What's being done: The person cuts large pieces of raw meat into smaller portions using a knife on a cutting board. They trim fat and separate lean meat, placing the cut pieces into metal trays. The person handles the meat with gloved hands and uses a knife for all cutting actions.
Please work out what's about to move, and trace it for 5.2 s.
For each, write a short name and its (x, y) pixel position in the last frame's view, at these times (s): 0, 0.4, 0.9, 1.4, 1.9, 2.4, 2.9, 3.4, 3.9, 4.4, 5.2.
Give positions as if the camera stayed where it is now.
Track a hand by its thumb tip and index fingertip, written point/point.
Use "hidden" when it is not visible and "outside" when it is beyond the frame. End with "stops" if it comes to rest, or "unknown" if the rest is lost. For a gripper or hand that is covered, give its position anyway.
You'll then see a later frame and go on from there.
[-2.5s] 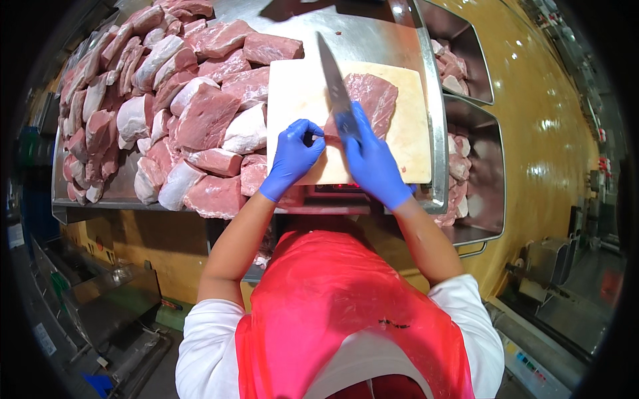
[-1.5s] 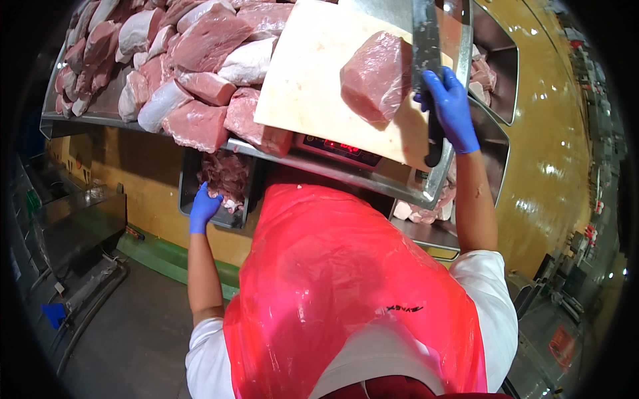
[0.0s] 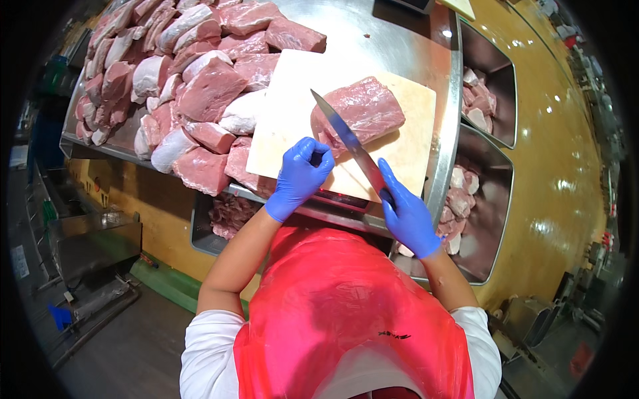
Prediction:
large black-handled knife: (356, 152) (381, 201) (344, 144) (353, 194) (347, 194) (395, 161) (436, 98) (377, 134) (328, 116) (380, 199) (322, 129)
thick pink meat block: (359, 114) (361, 117) (362, 113) (357, 112) (355, 116) (355, 116) (355, 116) (346, 111) (352, 107) stops
fatty meat trimming: hidden (337, 157) (326, 151) (315, 144) (295, 121) (259, 98) hidden hidden hidden hidden hidden
left hand: (329, 155)/(325, 155) (327, 157)/(323, 156) (320, 163)/(319, 152) (303, 155)/(304, 146) (285, 119)/(287, 112) (261, 105)/(266, 92) (224, 207)/(214, 194) (373, 72)/(374, 66) (301, 153)/(303, 141) (310, 127)/(305, 121) (314, 134)/(306, 133)
right hand: (383, 198)/(381, 159) (412, 246)/(399, 210) (363, 193)/(362, 153) (369, 254)/(364, 210) (365, 251)/(353, 205) (395, 200)/(412, 169) (434, 89)/(427, 92) (368, 151)/(366, 149) (353, 157)/(351, 115) (403, 233)/(400, 196) (349, 194)/(337, 144)

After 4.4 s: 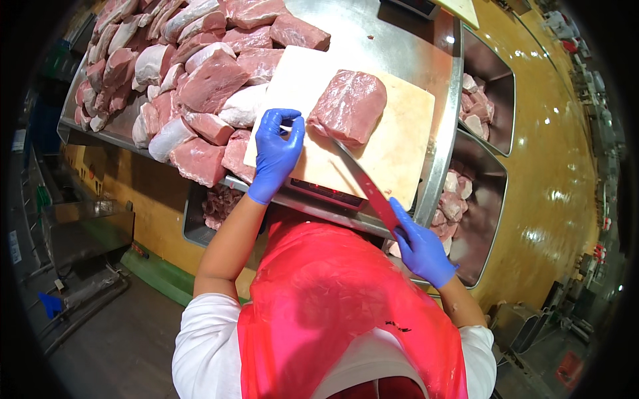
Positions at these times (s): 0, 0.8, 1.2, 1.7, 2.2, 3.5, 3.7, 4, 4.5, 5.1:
large black-handled knife: (374, 198) (322, 126) (332, 131) (346, 160) (374, 151) (453, 206) (453, 195) (434, 125) (343, 143) (378, 154)
broad pink meat slab: (212, 82) (212, 82) (212, 82) (212, 82) (212, 82) (206, 74) (306, 102) (361, 129) (354, 109) (348, 110)
left hand: (310, 124)/(305, 117) (313, 130)/(305, 129) (303, 133)/(298, 130) (309, 139)/(305, 135) (220, 211)/(218, 202) (201, 73)/(210, 64) (289, 120)/(318, 91) (324, 154)/(337, 121) (298, 177)/(306, 166) (313, 132)/(308, 128)
right hand: (396, 232)/(395, 196) (344, 191)/(336, 141) (356, 191)/(347, 146) (366, 209)/(356, 166) (379, 192)/(385, 178) (449, 209)/(451, 201) (447, 199)/(446, 191) (418, 142)/(414, 132) (362, 176)/(364, 158) (390, 208)/(395, 164)

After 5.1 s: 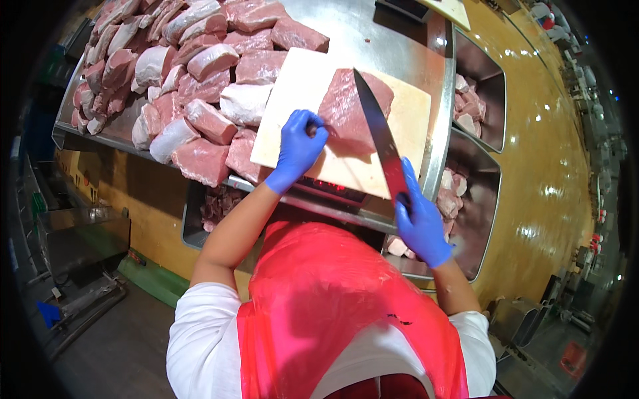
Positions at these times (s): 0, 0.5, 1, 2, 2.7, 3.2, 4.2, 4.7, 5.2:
large black-handled knife: (385, 150) (344, 151) (406, 111) (389, 186) (357, 185) (335, 135) (374, 192) (368, 200) (350, 117)
broad pink meat slab: (354, 110) (365, 118) (365, 118) (365, 118) (365, 118) (365, 118) (365, 118) (365, 118) (372, 119)
thin pink meat strip: hidden hidden hidden hidden (331, 144) (314, 130) hidden hidden hidden
left hand: (320, 131)/(316, 127) (317, 157)/(309, 155) (232, 183)/(231, 175) (335, 165)/(337, 155) (320, 146)/(317, 143) (296, 128)/(288, 126) (314, 94)/(317, 78) (276, 132)/(269, 128) (324, 130)/(319, 126)
right hand: (397, 201)/(401, 158) (369, 196)/(353, 160) (400, 117)/(405, 106) (412, 224)/(410, 193) (373, 234)/(369, 195) (353, 195)/(346, 153) (373, 245)/(388, 209) (382, 234)/(385, 201) (359, 166)/(369, 129)

